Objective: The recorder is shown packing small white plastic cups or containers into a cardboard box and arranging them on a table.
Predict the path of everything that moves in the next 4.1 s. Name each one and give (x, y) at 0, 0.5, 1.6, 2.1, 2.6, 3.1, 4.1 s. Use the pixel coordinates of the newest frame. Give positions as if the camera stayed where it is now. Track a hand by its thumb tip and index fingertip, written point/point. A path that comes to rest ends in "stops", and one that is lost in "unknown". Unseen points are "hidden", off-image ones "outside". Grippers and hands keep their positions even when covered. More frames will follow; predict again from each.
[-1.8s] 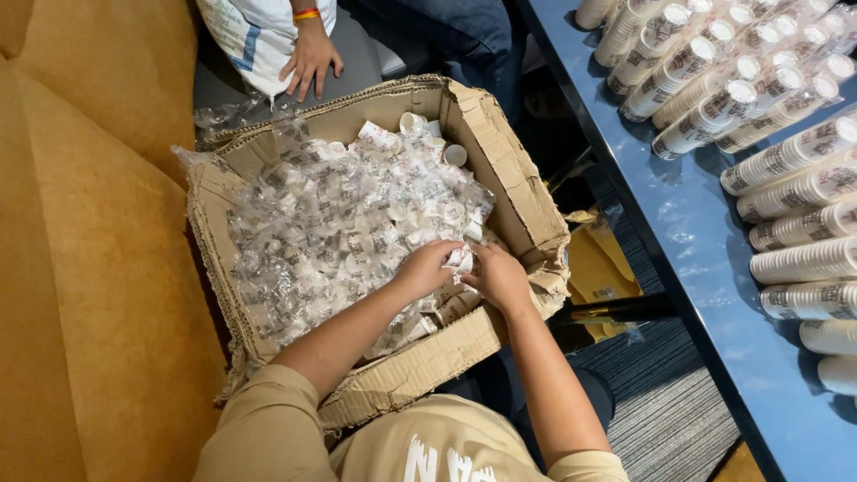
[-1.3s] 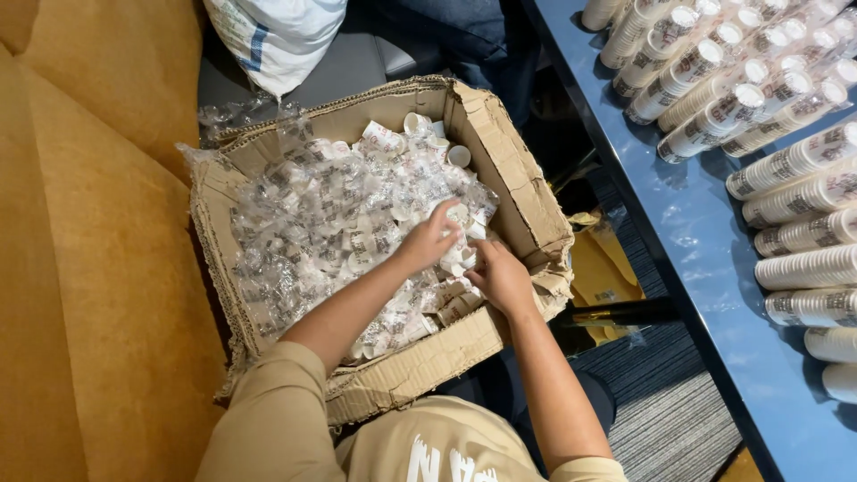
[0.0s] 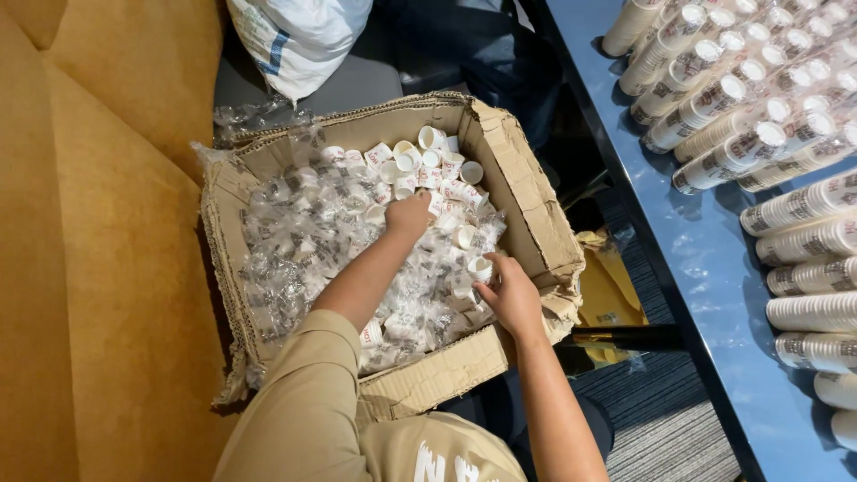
left hand: (428, 218)/(420, 200) (456, 260)/(450, 263) (458, 238)/(451, 233) (438, 203)/(444, 197) (435, 202)/(443, 185) (424, 274)/(438, 255) (466, 287)/(465, 242)

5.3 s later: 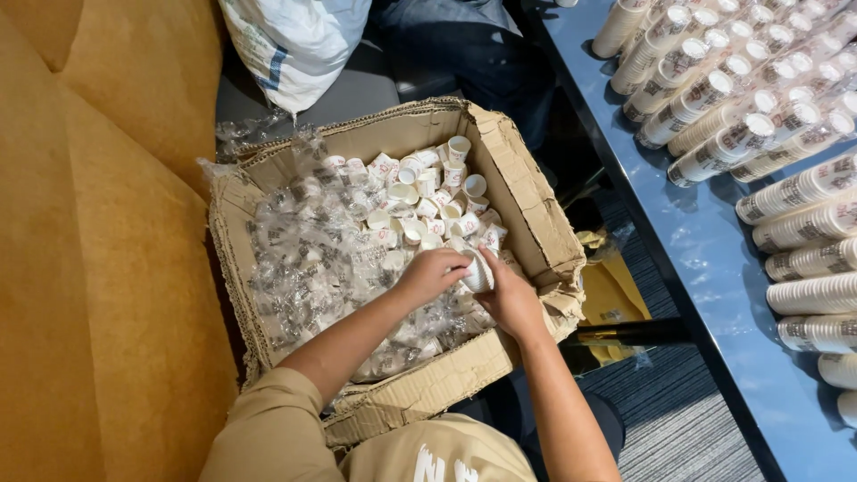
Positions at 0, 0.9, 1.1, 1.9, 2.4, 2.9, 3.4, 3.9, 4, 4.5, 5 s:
stack of white paper cups: (477, 272) (478, 267) (478, 267) (480, 271) (479, 268) (489, 266) (483, 281) (478, 278) (475, 279) (492, 271) (534, 248)
bunch of clear plastic sleeves: (311, 250) (311, 250) (311, 250) (310, 241) (370, 204) (456, 227) (456, 227) (456, 227) (456, 227) (457, 245) (454, 249)
left hand: (467, 273)/(470, 264) (425, 271)/(423, 270) (423, 258)/(429, 255) (378, 201)/(349, 172) (377, 226)/(364, 199) (468, 293)/(472, 268) (460, 250)/(498, 267) (325, 236)/(323, 232) (327, 258)/(322, 244) (429, 277)/(436, 242) (429, 338)/(473, 315)
right hand: (475, 300)/(482, 248) (476, 297)/(488, 245) (476, 297)/(489, 244) (476, 304)/(486, 248) (472, 301)/(489, 243) (476, 292)/(510, 235) (474, 303)/(499, 241) (473, 306)/(491, 247) (472, 308)/(489, 246) (477, 300)/(501, 243) (514, 265)/(557, 233)

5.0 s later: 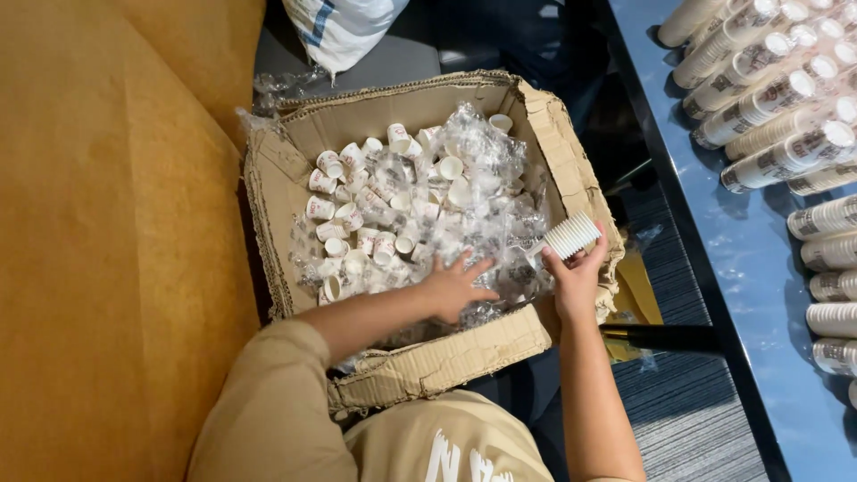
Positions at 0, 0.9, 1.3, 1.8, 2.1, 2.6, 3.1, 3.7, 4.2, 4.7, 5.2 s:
stack of white paper cups: (569, 237) (564, 237) (560, 237) (562, 237) (560, 237) (548, 240) (507, 248) (528, 246) (542, 243) stops
bunch of clear plastic sleeves: (489, 228) (362, 153) (334, 152) (360, 163) (361, 181) stops
left hand: (449, 315)/(496, 297) (354, 165)/(344, 147) (347, 204)/(337, 179) (320, 155)/(319, 139) (463, 240)/(464, 224) (466, 233)/(463, 227) (499, 236)/(497, 228) (497, 246)/(492, 231) (496, 297)/(498, 297) (344, 140)/(345, 129) (365, 184)/(385, 150)
right hand: (547, 251)/(596, 223) (539, 256)/(594, 219) (534, 259)/(587, 219) (537, 259)/(591, 220) (535, 258)/(588, 219) (528, 261)/(581, 215) (501, 288)/(526, 228) (508, 277)/(540, 228) (517, 266)/(572, 224) stops

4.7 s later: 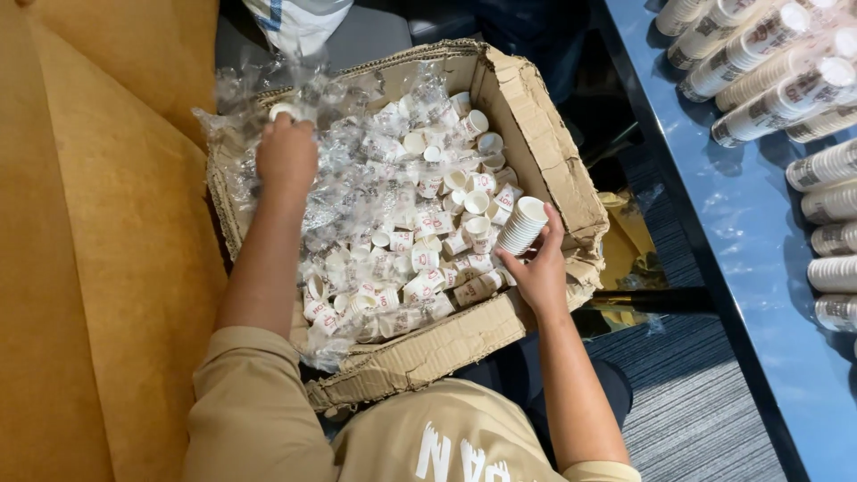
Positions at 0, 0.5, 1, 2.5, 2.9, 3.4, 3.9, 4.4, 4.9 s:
stack of white paper cups: (521, 226) (521, 228) (519, 228) (494, 248) (498, 235) (484, 237) (494, 234) (485, 234) (497, 230)
left hand: (305, 137)/(305, 125) (330, 182)/(348, 144) (395, 326)/(398, 323) (485, 244)/(490, 233) (426, 294)/(422, 269) (471, 221)/(476, 192) (425, 252)/(441, 238) (460, 207)/(455, 202) (449, 226)/(447, 206)
right hand: (498, 253)/(552, 206) (496, 255)/(549, 206) (496, 254)/(548, 205) (485, 278)/(503, 211) (487, 269)/(515, 208) (486, 275)/(495, 214) (488, 269)/(513, 211) (487, 275)/(501, 213) (488, 273)/(518, 207)

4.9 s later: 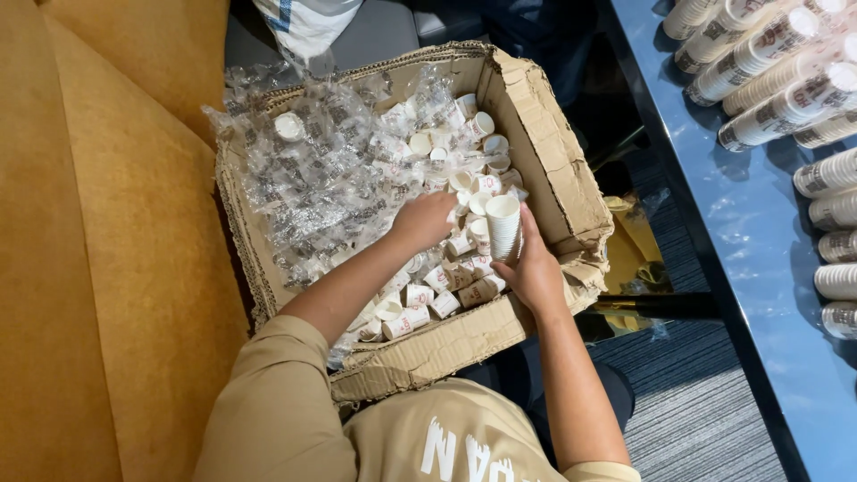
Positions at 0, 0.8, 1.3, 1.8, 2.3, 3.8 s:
stack of white paper cups: (502, 228) (485, 236) (483, 233) (482, 234) (472, 246) (540, 224)
left hand: (454, 224)/(452, 204) (464, 205)/(464, 204) (459, 192)/(460, 195) (448, 200)/(451, 192) (453, 218)/(457, 216) (366, 173)/(375, 168)
right hand: (493, 271)/(524, 206) (495, 279)/(496, 217) (495, 280)/(495, 218) (490, 279)/(495, 218) (492, 284)/(492, 218) (522, 251)/(591, 202)

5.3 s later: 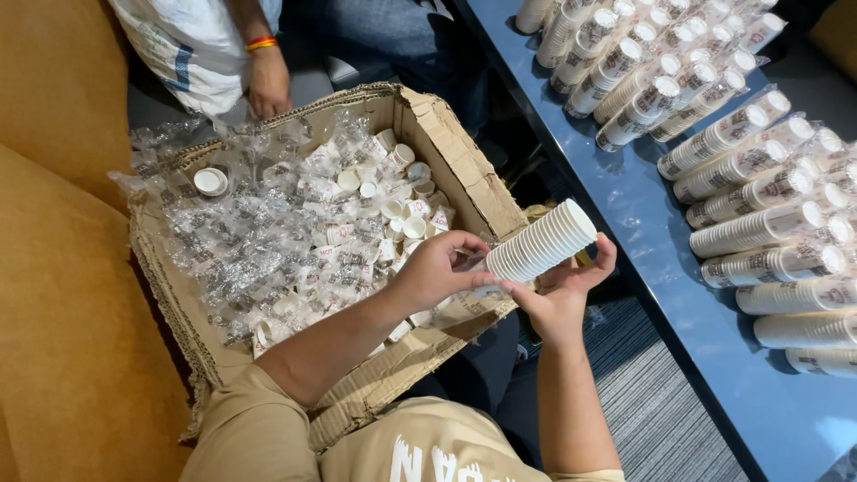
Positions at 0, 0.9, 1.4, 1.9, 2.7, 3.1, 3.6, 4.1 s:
stack of white paper cups: (534, 246) (509, 254) (515, 264) (487, 263) (464, 288) (483, 286) (487, 261) (471, 326)
clear printed plastic sleeve: (471, 272) (499, 263) (507, 267) (490, 264) (475, 279) (483, 284) (490, 257) (473, 318)
left hand: (491, 280)/(487, 251) (506, 280)/(508, 227) (512, 296)/(512, 232) (501, 289)/(495, 229) (480, 265)/(478, 260) (470, 263)/(460, 235) (481, 319)/(469, 287) (480, 287)/(474, 283)
right hand: (508, 283)/(606, 233) (511, 293)/(556, 259) (530, 288)/(562, 276) (499, 290)/(513, 274) (498, 292)/(513, 273) (509, 267)/(517, 264) (530, 240)/(534, 238) (531, 261)/(530, 254)

